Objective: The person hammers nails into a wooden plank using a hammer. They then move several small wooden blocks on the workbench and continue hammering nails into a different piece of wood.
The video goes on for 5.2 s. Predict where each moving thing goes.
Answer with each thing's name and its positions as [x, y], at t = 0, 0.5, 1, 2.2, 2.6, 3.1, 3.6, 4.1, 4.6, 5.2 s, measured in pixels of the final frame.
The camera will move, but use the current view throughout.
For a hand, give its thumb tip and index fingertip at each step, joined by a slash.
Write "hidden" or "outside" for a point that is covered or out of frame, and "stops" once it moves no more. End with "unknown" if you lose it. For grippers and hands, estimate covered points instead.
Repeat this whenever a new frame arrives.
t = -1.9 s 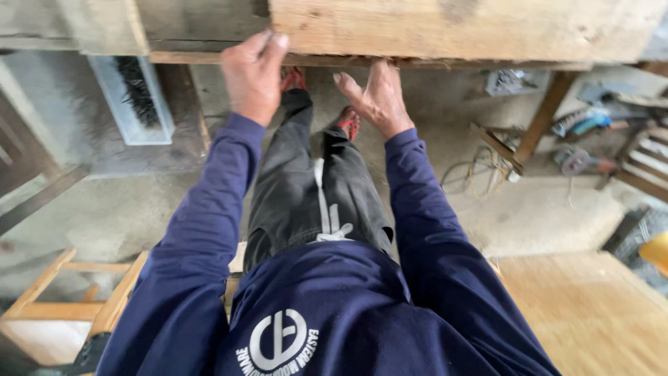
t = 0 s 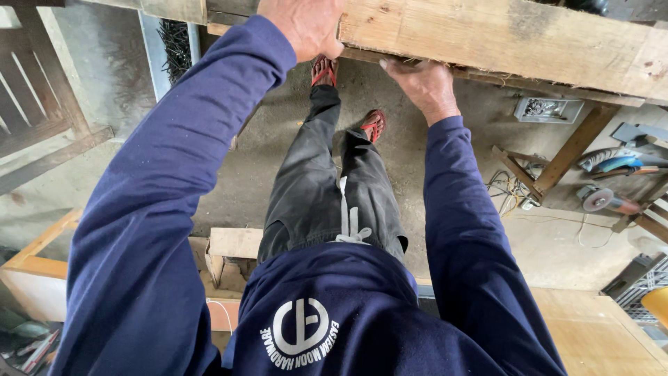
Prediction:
long pale wooden plank: [506, 40] [504, 41] [497, 46] [502, 32] [497, 26] [500, 20] stops
small bunch of dark nails: hidden hidden hidden hidden hidden hidden [299, 58] [299, 39] outside hidden
left hand: [337, 45]/[332, 14] [344, 44]/[314, 12] [334, 40]/[327, 22] [323, 30]/[312, 29] [327, 26]/[318, 22] [332, 23]/[324, 21] [300, 43]/[306, 31] [288, 12]/[294, 2] outside outside
right hand: [386, 66]/[404, 48] [382, 57]/[394, 51] [435, 65]/[436, 72] [392, 57]/outside [394, 54]/outside [375, 51]/outside [360, 5]/outside [356, 16]/outside [377, 9]/outside [398, 21]/outside

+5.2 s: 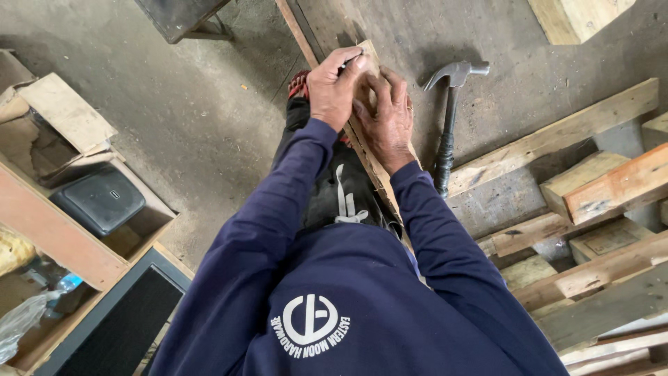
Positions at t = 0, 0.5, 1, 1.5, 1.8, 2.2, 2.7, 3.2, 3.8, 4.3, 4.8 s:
claw hammer with black handle: [449, 120] [449, 120] [472, 128] [410, 111] [407, 111] [415, 139] [419, 135] [428, 106] [438, 89] [461, 80] [423, 109]
dark metal nail: [353, 59] [347, 57] [372, 62] [368, 61] [372, 63] [377, 65] [377, 65] hidden hidden hidden hidden
left hand: [363, 58]/[360, 48] [353, 60]/[350, 54] [369, 66]/[370, 59] [367, 63]/[368, 57] [364, 64]/[364, 59] [358, 65]/[360, 56] [333, 61]/[338, 69] [339, 59]/[344, 67] [340, 55]/[343, 61] [336, 42]/[343, 52] [332, 32]/[338, 36]
right hand: [356, 102]/[370, 74] [426, 148]/[452, 141] [440, 176]/[443, 176] [401, 154]/[410, 158] [400, 152]/[407, 162] [407, 171]/[410, 178] [409, 170]/[413, 178] [419, 147]/[424, 153] [428, 156]/[434, 151] [431, 148]/[436, 147] [403, 166]/[404, 171]

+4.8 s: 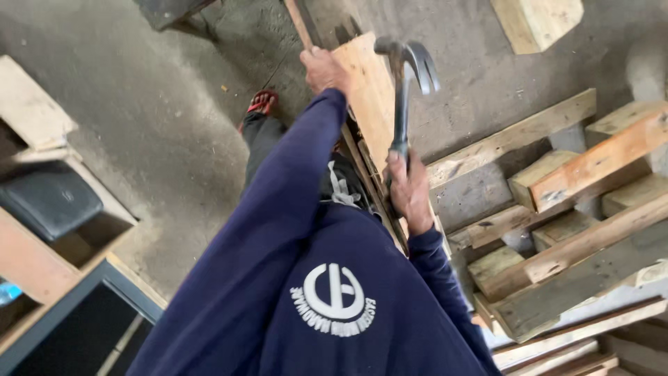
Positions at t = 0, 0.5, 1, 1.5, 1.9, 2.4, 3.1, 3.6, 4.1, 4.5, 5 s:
claw hammer with black handle: [402, 110] [412, 160] [412, 169] [415, 174] [427, 179] [493, 195] [506, 363] [423, 163] [514, 228] [509, 242] hidden
small bunch of dark nails: hidden [335, 96] [380, 123] hidden hidden hidden hidden hidden hidden hidden hidden
left hand: [314, 46]/[317, 51] [343, 74]/[350, 73] [402, 106]/[396, 114] [444, 121]/[445, 112] [440, 117]/[442, 110] [467, 52]/[456, 54] [478, 48]/[470, 48] [477, 50]/[473, 49] [459, 136]/[453, 141] [414, 177]/[406, 168] [404, 182]/[391, 177]
right hand: [395, 155]/[392, 164] [399, 186]/[391, 191] [393, 189]/[381, 192] [393, 195]/[381, 201] [406, 207]/[396, 209] [449, 220]/[436, 211] [480, 258]/[478, 231] [413, 192]/[400, 197] [506, 231]/[523, 233] [430, 230]/[437, 230] [434, 239]/[433, 229]

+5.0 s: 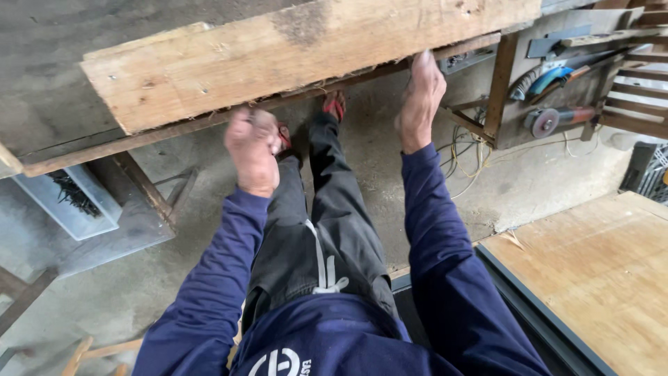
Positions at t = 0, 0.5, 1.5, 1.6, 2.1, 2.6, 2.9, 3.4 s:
long pale wooden plank: [313, 47] [302, 67] [322, 70] [319, 70] [309, 75] [304, 77] [307, 74] [310, 74]
left hand: [268, 112]/[265, 124] [234, 106]/[240, 118] [257, 101]/[269, 105] [259, 103]/[263, 112] [271, 103]/[280, 106] [268, 103]/[278, 115] [260, 96]/[270, 92] [259, 97]/[268, 93]
right hand: [420, 57]/[415, 39] [412, 57]/[402, 70] [346, 86]/[348, 62] [350, 85]/[352, 62] [346, 86]/[357, 58] stops

